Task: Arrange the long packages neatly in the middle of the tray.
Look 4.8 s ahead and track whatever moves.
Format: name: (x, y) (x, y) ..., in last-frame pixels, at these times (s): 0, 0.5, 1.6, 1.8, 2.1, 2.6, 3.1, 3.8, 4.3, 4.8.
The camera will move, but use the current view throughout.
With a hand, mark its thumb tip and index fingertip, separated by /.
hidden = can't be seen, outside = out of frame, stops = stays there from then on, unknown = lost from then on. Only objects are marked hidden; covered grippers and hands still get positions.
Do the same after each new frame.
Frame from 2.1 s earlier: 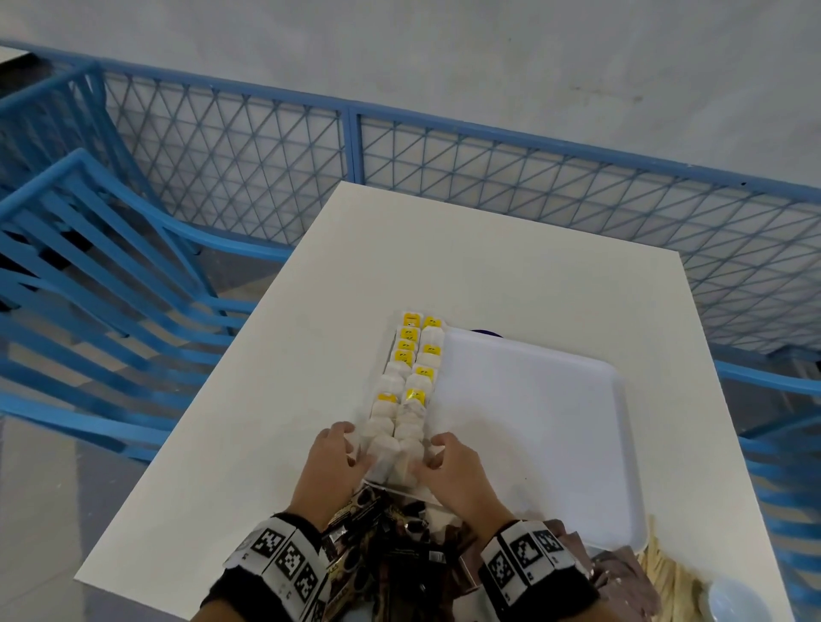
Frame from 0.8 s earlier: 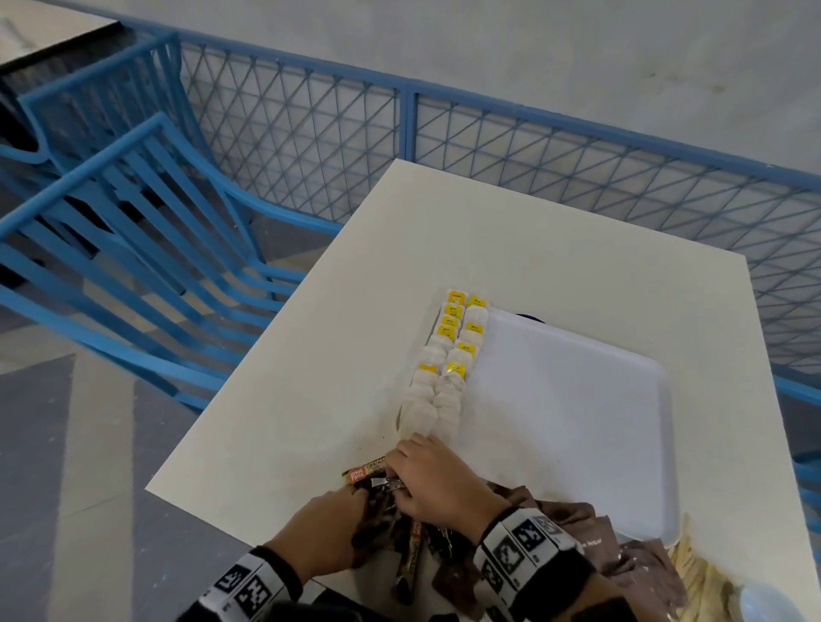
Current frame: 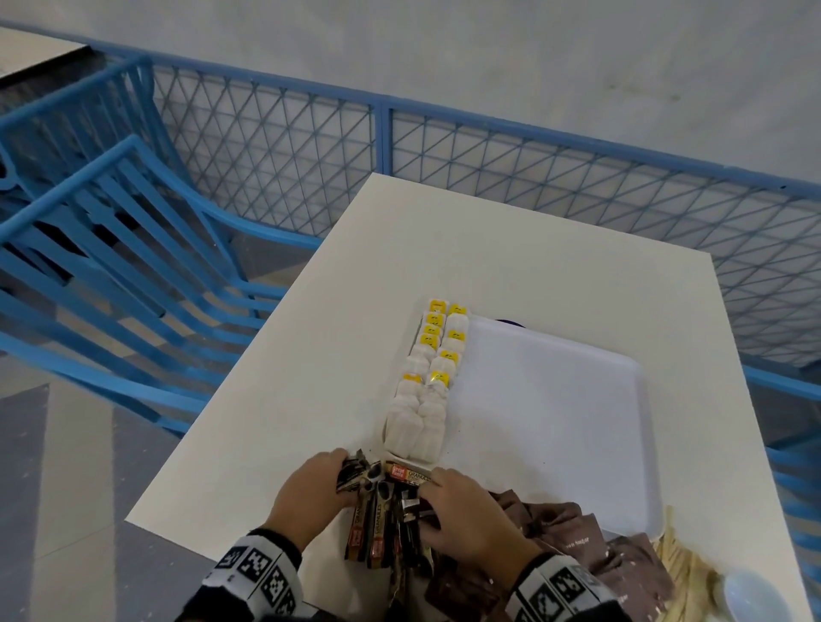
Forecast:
brown and gold coffee stick packet: hidden hidden hidden hidden hidden (450, 435) (477, 425) (469, 391) (482, 407) (474, 381)
bunch of dark coffee stick packets: (375, 487) (385, 489) (374, 441) (411, 418) (414, 408) (413, 399) (406, 398) (407, 403) (426, 399) (412, 379)
left hand: (363, 486)/(354, 468) (385, 490)/(367, 480) (401, 429)/(398, 439) (415, 389)/(438, 386) (433, 370)/(456, 369) (449, 387)/(455, 374) (439, 385)/(442, 383) (452, 401)/(431, 388) (470, 410)/(451, 385) (449, 384)/(443, 361)
right hand: (418, 513)/(420, 494) (414, 490)/(420, 471) (423, 430)/(426, 442) (418, 397)/(413, 399) (430, 378)/(415, 383) (448, 382)/(421, 381) (461, 379)/(444, 399) (475, 381)/(471, 384) (459, 418)/(463, 411) (487, 388)/(483, 379)

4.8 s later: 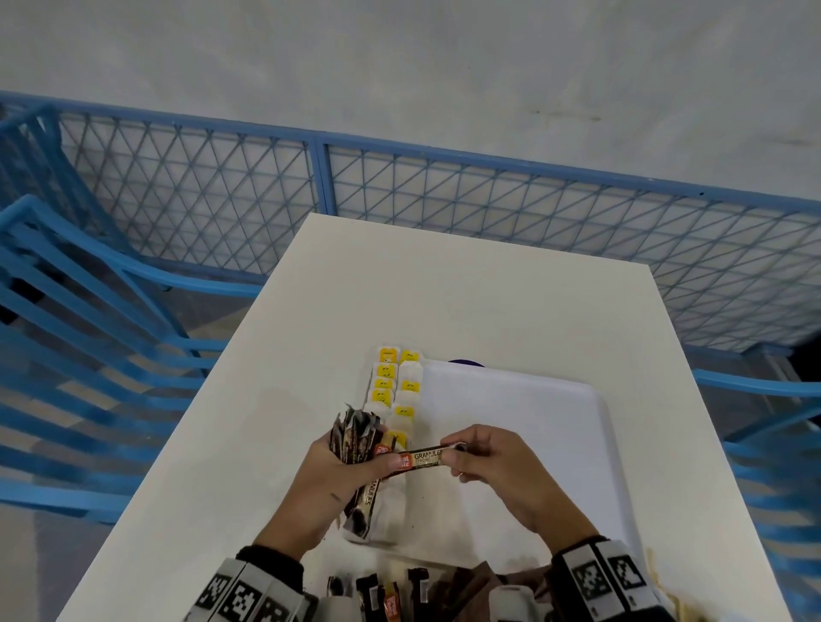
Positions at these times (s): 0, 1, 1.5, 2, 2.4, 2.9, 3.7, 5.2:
brown and gold coffee stick packet: (426, 458) (450, 369) stops
brown and gold coffee stick packet: hidden hidden hidden (381, 423) (400, 425) (406, 423) (450, 378) (448, 379)
bunch of dark coffee stick packets: (358, 459) (331, 431) (337, 430) (347, 421) (339, 432) (343, 431) stops
left hand: (400, 461)/(391, 433) (357, 417)/(359, 407) (364, 416)/(367, 405) (383, 406)/(386, 400) (374, 422)/(373, 418) (379, 423)/(371, 420) (366, 415)/(372, 410) (375, 419)/(383, 416)
right hand: (443, 456)/(438, 446) (471, 367)/(476, 367) (473, 367)/(482, 364) (373, 449)/(387, 452) (417, 432)/(407, 420) (433, 421)/(419, 412) (475, 380)/(477, 382) (468, 381)/(469, 375)

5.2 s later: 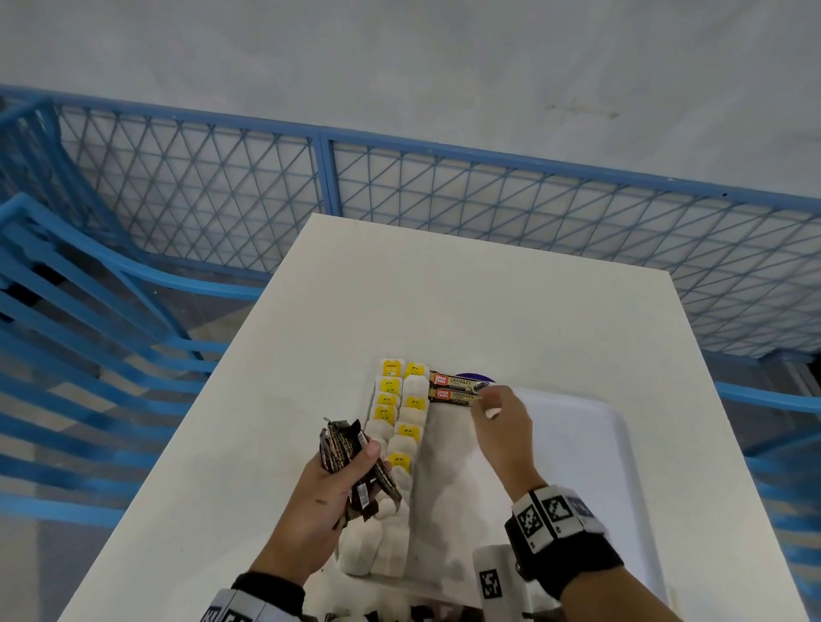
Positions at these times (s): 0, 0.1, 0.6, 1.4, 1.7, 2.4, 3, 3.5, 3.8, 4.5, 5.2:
brown and gold coffee stick packet: (381, 473) (383, 476) (397, 472) (444, 455) (466, 422) (453, 411) stops
brown and gold coffee stick packet: hidden hidden hidden hidden hidden hidden (391, 503) (411, 530) (420, 512) (463, 433) (453, 425)
bunch of dark coffee stick packets: (346, 462) (345, 462) (350, 477) (343, 495) (344, 500) (347, 496) (367, 500) (367, 520) (359, 524) (342, 514) (352, 511)
left hand: (376, 449)/(385, 443) (380, 445)/(392, 440) (399, 468)/(396, 461) (382, 471)/(382, 479) (375, 469)/(378, 482) (361, 471)/(377, 459) (397, 484)/(401, 472) (406, 514)/(414, 494) (398, 521)/(399, 509) (372, 498)/(371, 496) (407, 510)/(389, 498)
right hand: (476, 400)/(478, 394) (443, 409)/(443, 417) (408, 488)/(407, 492) (478, 465)/(467, 463) (493, 430)/(488, 434) (478, 409)/(485, 413) (423, 434)/(423, 442) (425, 484)/(420, 485) (450, 493)/(446, 492) (491, 438)/(490, 438) (479, 420)/(491, 423)

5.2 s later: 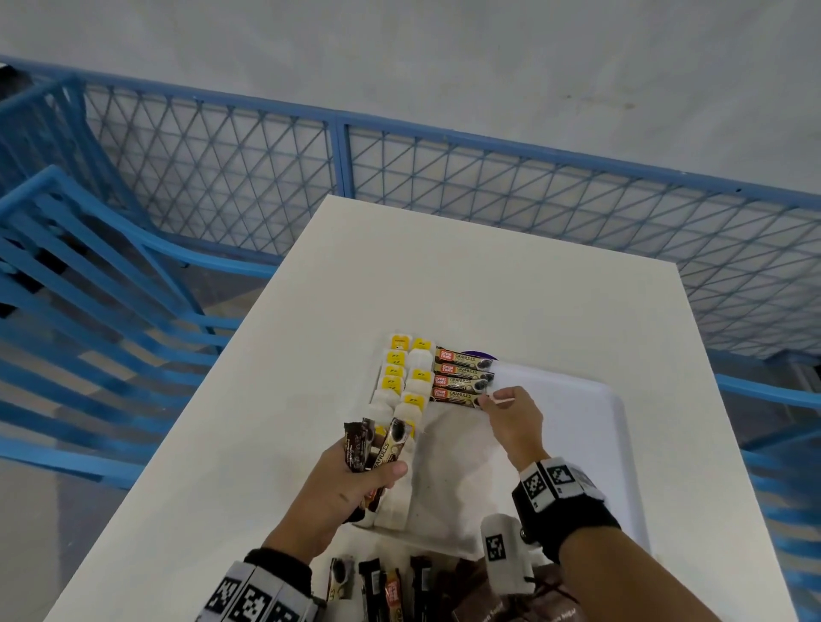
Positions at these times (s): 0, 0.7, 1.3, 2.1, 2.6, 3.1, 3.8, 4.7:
brown and gold coffee stick packet: (387, 455) (407, 467) (446, 426) (448, 412) (456, 415) stops
brown and gold coffee stick packet: hidden hidden hidden (351, 464) (387, 466) (456, 433) stops
brown and gold coffee stick packet: hidden hidden hidden hidden (328, 490) (315, 505) (374, 493) (457, 469)
bunch of dark coffee stick packets: (361, 462) (350, 466) (328, 465) (332, 472) hidden hidden hidden hidden
left hand: (411, 463)/(395, 454) (398, 473)/(384, 456) (359, 457)/(360, 463) (360, 453)/(368, 451) (358, 459)/(378, 463) (323, 473)/(327, 490) (366, 509)/(377, 493) (348, 593)/(356, 567)
right hand: (481, 394)/(493, 397) (418, 462)/(417, 465) (474, 430)/(469, 430) (447, 401)/(452, 398) (420, 449)/(417, 445) (485, 437)/(483, 436) (407, 464)/(393, 485) (444, 446)/(443, 420)

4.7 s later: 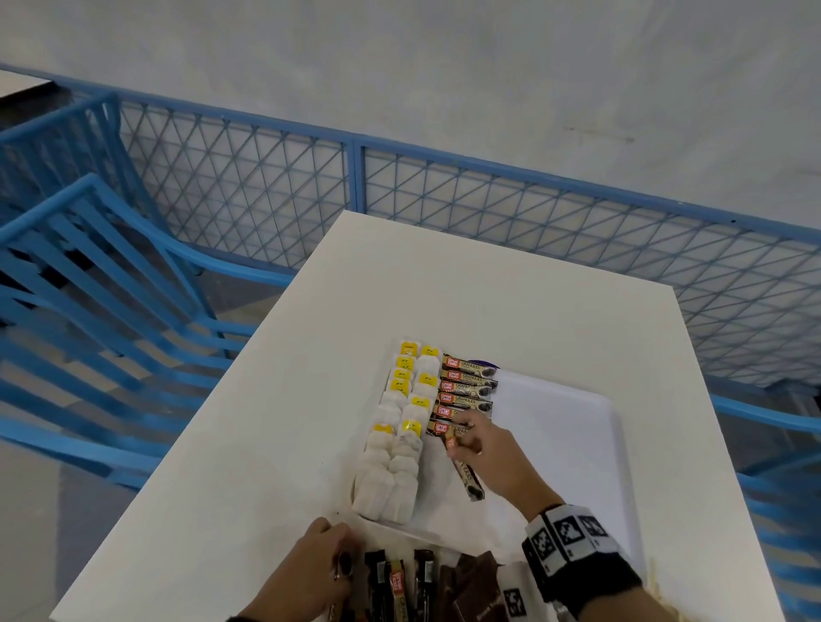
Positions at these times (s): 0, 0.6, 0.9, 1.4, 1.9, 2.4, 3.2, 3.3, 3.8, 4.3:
brown and gold coffee stick packet: (462, 464) (456, 463) (452, 446) stops
small bunch of dark coffee stick packets: (377, 585) (377, 585) (377, 585) (377, 585) (364, 608) (359, 615) (367, 619) (369, 615) (359, 503) (367, 495)
few brown and gold coffee stick packets: (412, 585) (412, 585) (412, 585) (402, 607) (392, 590) (419, 582) (458, 482) (460, 486) (435, 482) (412, 488)
left hand: (355, 580)/(364, 554) (347, 578)/(357, 553) (346, 574)/(355, 556) (345, 534)/(351, 531) (352, 608)/(345, 595) outside/(358, 615) (363, 605)/(380, 586) (359, 587)/(374, 578) (379, 490)/(384, 473) (414, 483)/(407, 465)
right hand: (450, 445)/(449, 420) (465, 471)/(461, 455) (471, 452)/(463, 449) (390, 562)/(391, 554) (371, 577)/(401, 595) (403, 574)/(429, 555) (437, 484)/(443, 467) (437, 487)/(442, 471) (426, 487)/(426, 487) (397, 515)/(387, 468)

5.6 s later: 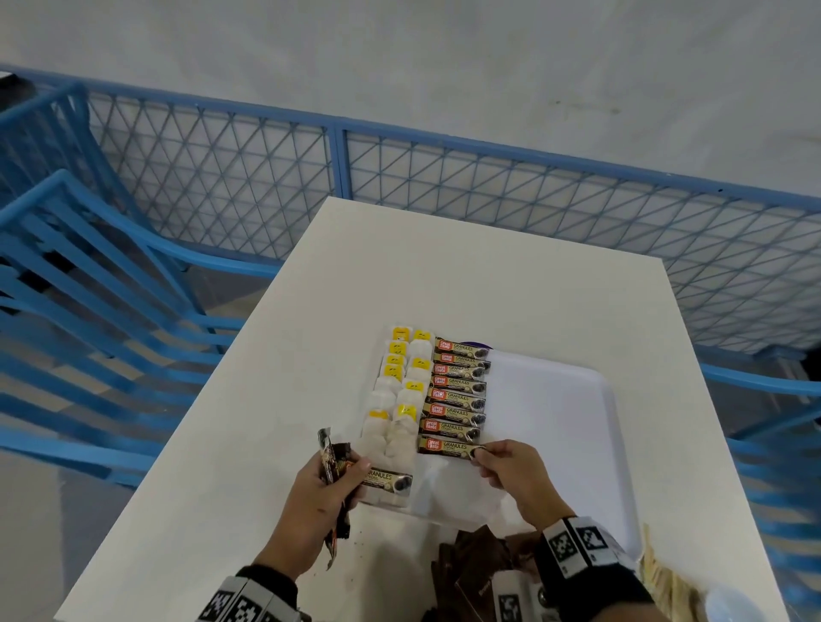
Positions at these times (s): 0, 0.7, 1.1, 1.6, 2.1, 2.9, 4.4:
brown and gold coffee stick packet: (380, 478) (394, 465) (406, 469) (452, 460) (444, 457) stops
brown and gold coffee stick packet: hidden hidden hidden hidden (360, 484) (387, 477) (418, 485)
small bunch of dark coffee stick packets: (336, 487) (346, 481) (348, 482) (342, 489) (339, 494) (347, 495) (353, 474)
left hand: (368, 462)/(364, 467) (379, 452)/(374, 453) (383, 460)/(375, 457) (357, 453)/(370, 450) (363, 466)/(374, 453) (388, 479)/(385, 451) (395, 468)/(390, 466)
right hand: (476, 453)/(477, 454) (434, 436)/(438, 445) (424, 470)/(423, 467) (484, 463)/(487, 460) (466, 457)/(482, 461) (406, 486)/(409, 484) (425, 494)/(422, 481)

